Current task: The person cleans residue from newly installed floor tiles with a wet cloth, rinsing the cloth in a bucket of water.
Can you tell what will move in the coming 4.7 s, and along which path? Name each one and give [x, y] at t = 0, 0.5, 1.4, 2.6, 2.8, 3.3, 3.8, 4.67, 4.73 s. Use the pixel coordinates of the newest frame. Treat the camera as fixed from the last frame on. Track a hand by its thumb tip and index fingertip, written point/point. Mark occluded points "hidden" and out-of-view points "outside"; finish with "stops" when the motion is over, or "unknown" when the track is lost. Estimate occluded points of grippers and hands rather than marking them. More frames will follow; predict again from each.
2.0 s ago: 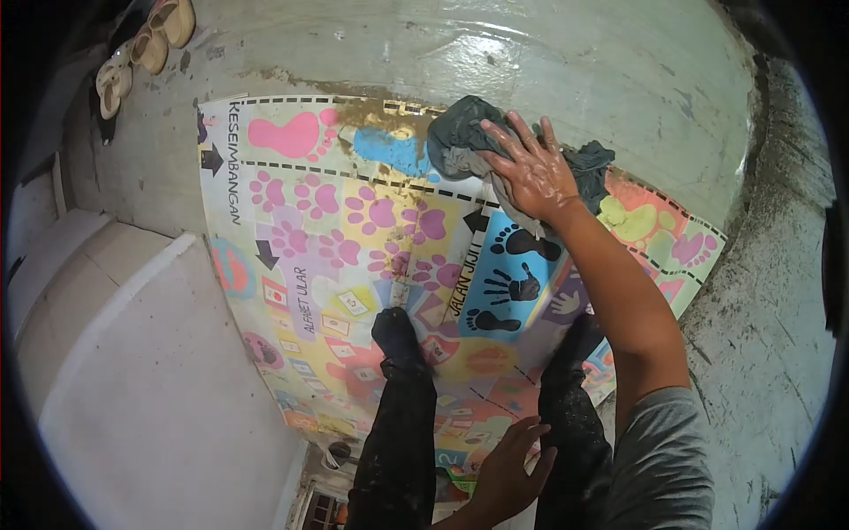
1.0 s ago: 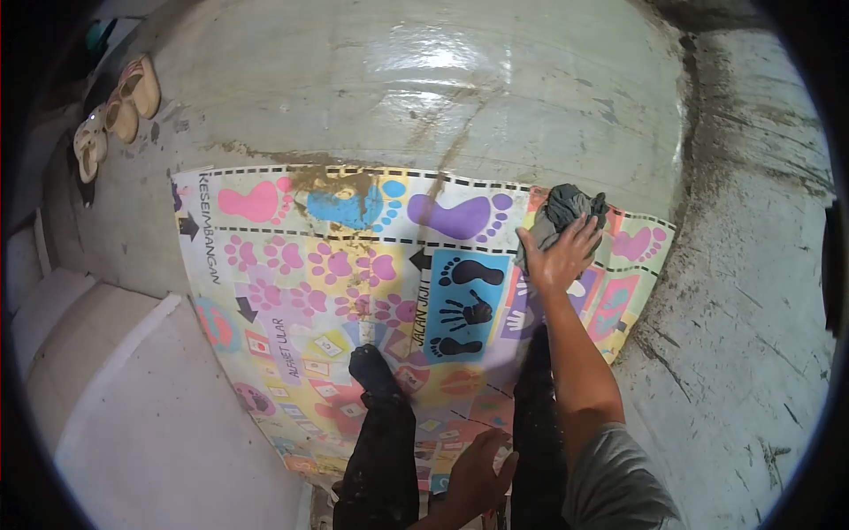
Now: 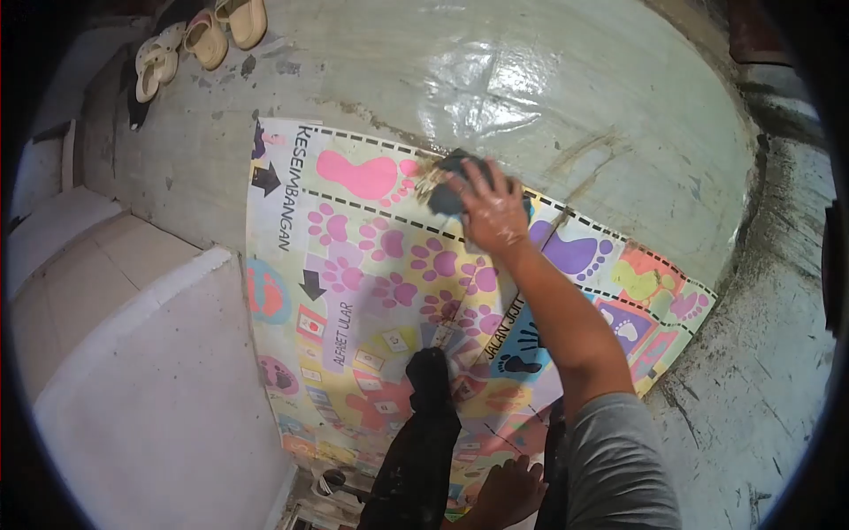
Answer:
dark grey cloth: [460, 185] [460, 133] [680, 168] [465, 280] [563, 214] [515, 343] [666, 159] [711, 201] [719, 193]
left hand: [543, 488]/[530, 473] [545, 501]/[533, 484] [551, 481]/[540, 466] [571, 473]/[557, 460] [577, 473]/[565, 460] [562, 488]/[551, 476] [562, 495]/[547, 482] [579, 483]/[564, 469] [577, 483]/[563, 469]
right hand: [466, 217]/[450, 179] [485, 149]/[476, 100] [676, 187]/[685, 166] [471, 297]/[453, 278] [571, 229]/[562, 208] [512, 373]/[514, 343] [677, 182]/[682, 162] [696, 209]/[715, 199] [697, 193]/[719, 185]

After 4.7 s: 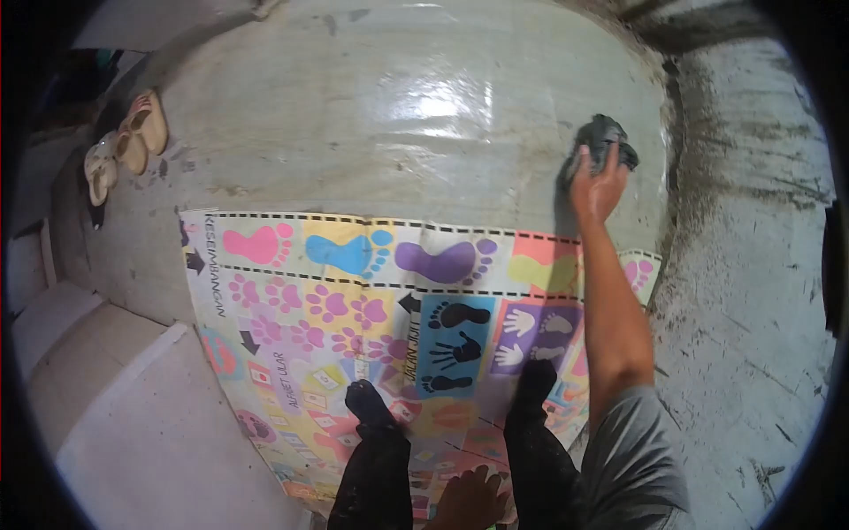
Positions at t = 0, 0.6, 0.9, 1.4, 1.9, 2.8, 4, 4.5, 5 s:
dark grey cloth: [601, 144] [486, 119] [565, 151] [647, 194] outside outside hidden hidden outside
left hand: [503, 496]/[489, 482] [498, 488]/[484, 473] [513, 484]/[499, 469] [510, 491]/[496, 477] outside outside outside outside outside
right hand: [572, 155]/[599, 135] [489, 143]/[490, 132] [560, 180]/[570, 151] [640, 209]/[646, 199] outside outside outside outside outside

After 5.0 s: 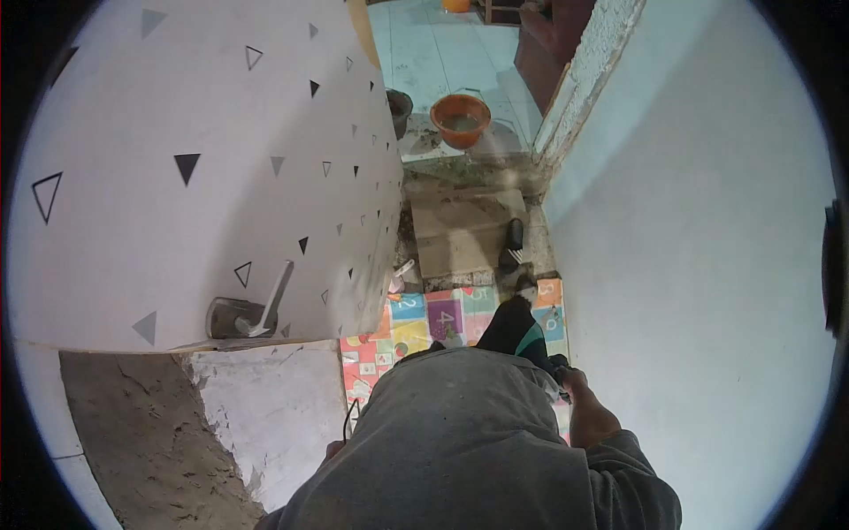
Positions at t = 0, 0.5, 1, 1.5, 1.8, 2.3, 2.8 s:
dark grey cloth: [558, 372] [589, 323] [615, 273] [594, 247] [602, 263] [552, 159] [464, 102]
left hand: [352, 436]/[350, 440] [381, 314]/[382, 316] [436, 378]/[439, 382] [448, 350]/[450, 357] [451, 289]/[449, 294] [433, 292]/[433, 298] [432, 133]/[428, 140]
right hand: [559, 366]/[562, 372] [565, 400]/[564, 407] [617, 265]/[612, 276] [594, 241]/[595, 245] [601, 257]/[601, 263] [556, 149]/[549, 155] [468, 98]/[467, 107]

